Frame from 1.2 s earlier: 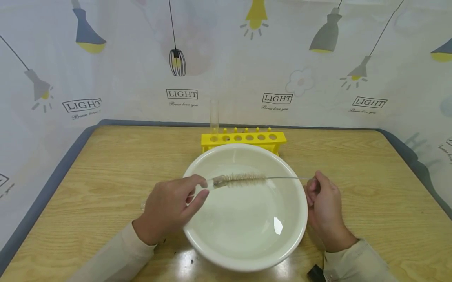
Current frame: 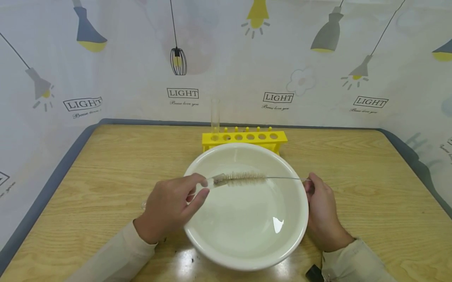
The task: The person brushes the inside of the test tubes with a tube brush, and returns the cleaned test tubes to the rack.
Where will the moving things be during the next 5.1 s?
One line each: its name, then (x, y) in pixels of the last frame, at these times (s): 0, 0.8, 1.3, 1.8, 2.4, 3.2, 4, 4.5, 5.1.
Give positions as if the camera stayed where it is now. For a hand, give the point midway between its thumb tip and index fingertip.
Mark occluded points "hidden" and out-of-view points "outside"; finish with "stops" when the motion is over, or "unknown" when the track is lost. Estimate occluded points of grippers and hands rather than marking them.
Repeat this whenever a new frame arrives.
clear glass test tube: (185, 191) (185, 192) (185, 191) (185, 191) (186, 192) (186, 191) (185, 188) (185, 181) (193, 132)
wire-handled tube brush: (257, 178) (257, 178) (257, 178) (258, 179) (260, 180) (267, 178) (274, 173) (271, 176) (265, 183)
right hand: (306, 177) (304, 178) (300, 178) (304, 178) (316, 175) (324, 173) (331, 173) (331, 172) (326, 173)

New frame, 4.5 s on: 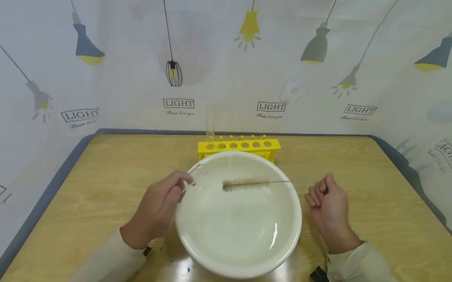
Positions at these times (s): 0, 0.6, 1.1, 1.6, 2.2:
clear glass test tube: (181, 189) (188, 140) (211, 116) (216, 116) (220, 122)
wire-handled tube brush: (266, 183) (260, 189) (258, 195) (257, 201) (256, 202)
left hand: (189, 181) (194, 130) (219, 101) (223, 104) (225, 108)
right hand: (322, 178) (318, 179) (318, 180) (315, 180) (314, 180)

